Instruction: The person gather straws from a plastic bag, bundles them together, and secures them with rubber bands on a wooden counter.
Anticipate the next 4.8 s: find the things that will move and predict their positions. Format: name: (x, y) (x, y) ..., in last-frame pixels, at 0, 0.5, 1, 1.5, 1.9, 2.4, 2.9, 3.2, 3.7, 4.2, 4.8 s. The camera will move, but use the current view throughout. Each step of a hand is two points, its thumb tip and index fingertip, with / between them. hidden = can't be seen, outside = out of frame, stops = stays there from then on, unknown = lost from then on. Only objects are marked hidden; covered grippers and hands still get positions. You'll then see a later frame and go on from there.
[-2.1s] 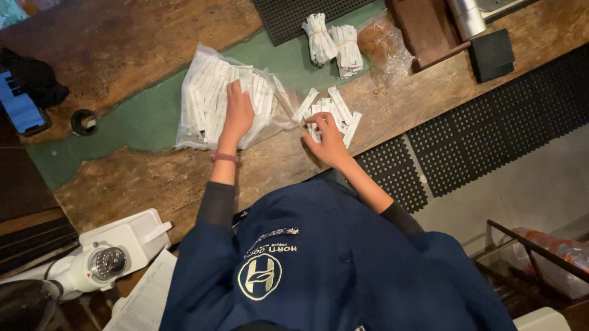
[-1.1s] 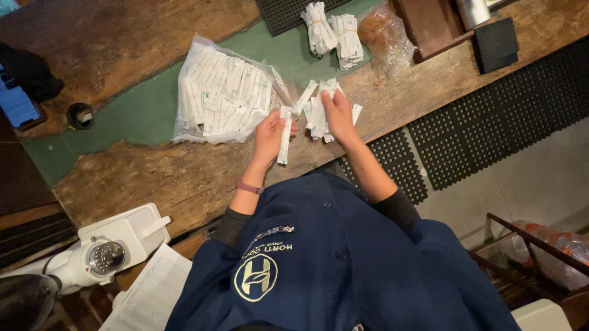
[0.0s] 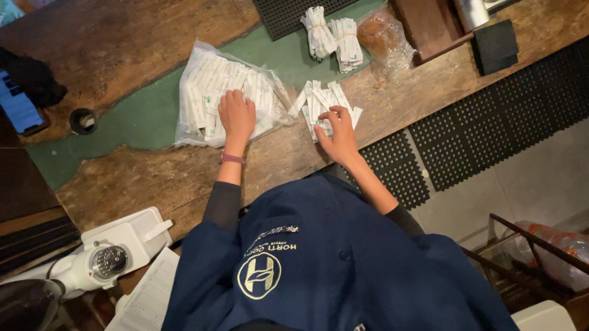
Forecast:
first bundle of white wrapped straws: (325, 105) (325, 105) (325, 105) (325, 105) (325, 105) (325, 105) (325, 105) (325, 105) (315, 106) (298, 92) (282, 94)
small clear bag of rubber bands: (385, 40) (385, 40) (385, 40) (385, 40) (386, 15) outside (367, 10) stops
left hand: (248, 101)/(242, 97) (250, 87)/(243, 81) (254, 83)/(238, 76) (255, 85)/(240, 71) (319, 93)/(299, 83) (338, 101)/(303, 92) (336, 98)/(301, 91) (330, 96)/(301, 90) (308, 101)/(288, 94) (312, 92)/(297, 98) (284, 88)/(284, 71)
right hand: (316, 128)/(322, 117) (357, 114)/(362, 110) (355, 113)/(362, 109) (414, 58)/(413, 55) (399, 45)/(397, 44) (387, 20)/(392, 17) (410, 48)/(408, 55) (403, 81)/(405, 83) (349, 109)/(354, 101) (300, 107)/(301, 95) (304, 102)/(293, 82)

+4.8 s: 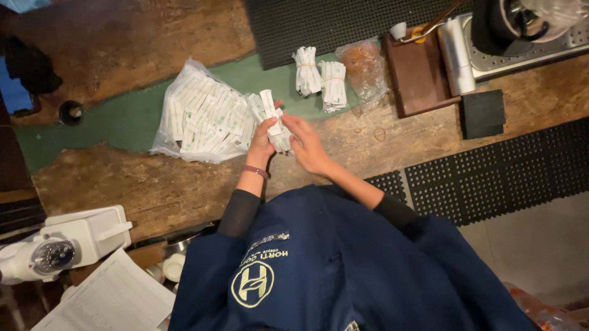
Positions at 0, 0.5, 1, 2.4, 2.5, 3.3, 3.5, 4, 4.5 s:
first bundle of white wrapped straws: (273, 123) (295, 149) (303, 157) (314, 158) (316, 159) (316, 166) (318, 166) stops
left hand: (275, 119)/(279, 102) (294, 155)/(310, 140) (302, 167)/(318, 157) (324, 160)/(329, 147) (325, 166)/(331, 147) (322, 176)/(337, 165) (323, 169)/(337, 160) (327, 176)/(336, 164) (337, 184)/(340, 173)
right hand: (293, 139)/(284, 119) (307, 121)/(298, 107) (307, 143)/(293, 122) (307, 135)/(306, 135) (306, 134)/(305, 136) (310, 143)/(304, 148) (316, 152)/(302, 145) (317, 153)/(308, 146) (310, 158)/(316, 156)

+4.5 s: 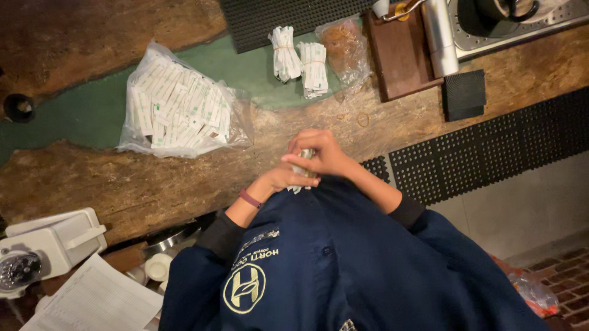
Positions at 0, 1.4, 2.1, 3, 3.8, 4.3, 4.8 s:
first bundle of white wrapped straws: (301, 169) (337, 153) (413, 240) (357, 181) (389, 243) (350, 175) (360, 24)
tan rubber band: (339, 96) hidden (410, 205) (356, 216) hidden hidden hidden
left hand: (318, 184)/(320, 173) (314, 160)/(325, 143) (353, 210)/(364, 197) (341, 178)/(345, 161) (350, 212)/(355, 189) (331, 197)/(325, 142) (227, 99)/(202, 74)
right hand: (286, 161)/(293, 158) (324, 177)/(311, 174) (364, 222)/(392, 184) (343, 226)/(334, 207) (350, 209)/(360, 203) (330, 163)/(334, 150) (327, 65)/(351, 39)

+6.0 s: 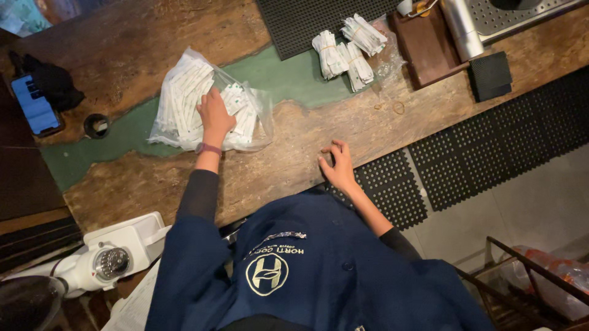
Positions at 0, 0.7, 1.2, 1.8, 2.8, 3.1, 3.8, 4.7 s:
second bundle of white wrapped straws: hidden (210, 96) (294, 139) (256, 142) (275, 139) (278, 144) (303, 149) (303, 143)
left hand: (233, 114)/(218, 95) (224, 102)/(209, 87) (301, 141)/(298, 125) (260, 131)/(256, 125) (284, 138)/(283, 129) (287, 144)/(284, 134) (312, 156)/(312, 141) (317, 160)/(317, 140)
right hand: (321, 159)/(326, 150) (320, 157)/(320, 155) (330, 112)/(323, 116) (321, 170)/(327, 157) (317, 155)/(316, 149) (338, 138)/(348, 133) (314, 144)/(315, 140) (306, 148)/(308, 141)

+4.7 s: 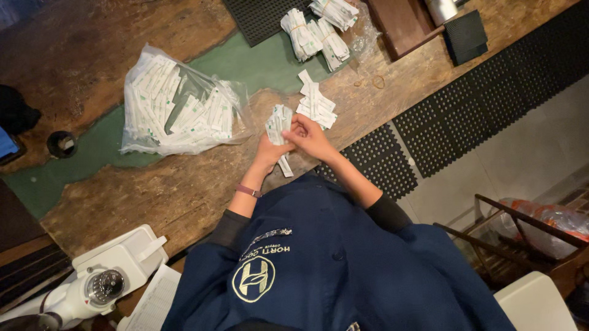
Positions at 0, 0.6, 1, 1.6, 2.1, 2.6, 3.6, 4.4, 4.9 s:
second bundle of white wrapped straws: (280, 129) (271, 131) (280, 133) (276, 132) (281, 136) (268, 136) (279, 143) (311, 104) (311, 104)
left hand: (296, 144)/(294, 124) (290, 135)/(281, 133) (292, 137)/(289, 127) (290, 132)/(285, 124) (294, 139)/(290, 129) (267, 121)/(277, 115) (285, 146)/(295, 128) (282, 143)/(291, 131) (276, 128)/(277, 119)
right hand: (283, 134)/(284, 126) (309, 105)/(321, 95) (289, 119)/(287, 123) (298, 115)/(297, 112) (287, 114)/(290, 118) (277, 135)/(283, 120) (288, 121)/(289, 114) (283, 124)/(286, 110) (321, 100)/(329, 90)

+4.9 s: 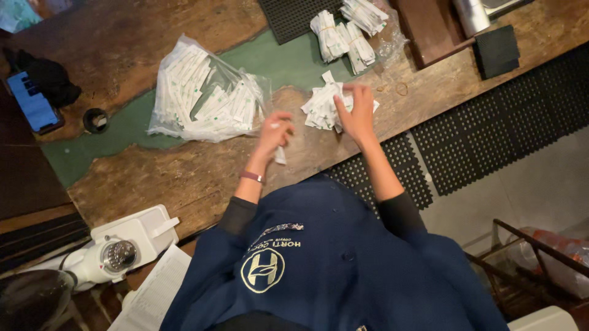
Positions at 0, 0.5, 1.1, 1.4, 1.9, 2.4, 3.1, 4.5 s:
second bundle of white wrapped straws: (326, 106) (326, 106) (327, 102) (328, 90) (317, 85) (330, 84) (318, 101) (288, 143)
left hand: (290, 125)/(291, 116) (246, 108)/(235, 103) (305, 86)/(293, 80) (321, 97)/(297, 83) (306, 82)/(305, 78) (306, 92)/(315, 76) (302, 107)/(310, 91) (285, 156)/(309, 137)
right hand: (336, 99)/(345, 90) (361, 113)/(369, 114) (356, 107)/(362, 107) (342, 99)/(348, 101) (305, 91)/(315, 79) (305, 102)/(316, 79) (299, 117)/(310, 94) (301, 86)/(295, 63)

